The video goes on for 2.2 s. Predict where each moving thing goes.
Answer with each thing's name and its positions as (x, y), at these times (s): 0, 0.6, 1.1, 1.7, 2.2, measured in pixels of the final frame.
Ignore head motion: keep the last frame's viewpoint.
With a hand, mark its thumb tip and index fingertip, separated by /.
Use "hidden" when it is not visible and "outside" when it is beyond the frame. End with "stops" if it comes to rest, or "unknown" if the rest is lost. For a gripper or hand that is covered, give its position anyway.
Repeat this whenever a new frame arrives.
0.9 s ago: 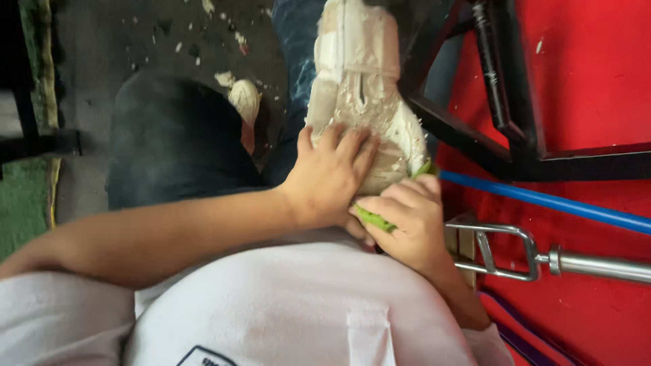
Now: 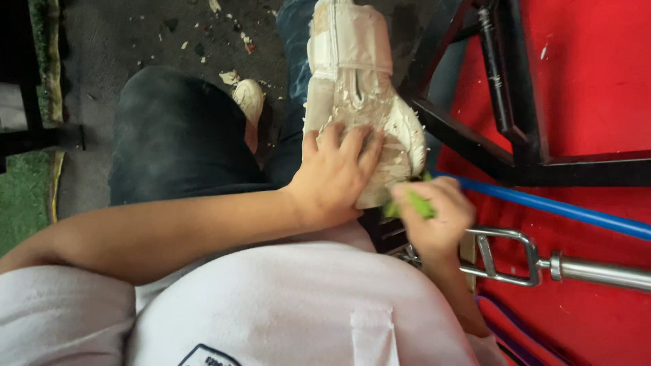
right hand: (394, 189)/(400, 189) (390, 183)/(404, 189) (388, 178)/(396, 183) (383, 192)/(393, 197) (392, 173)/(400, 179)

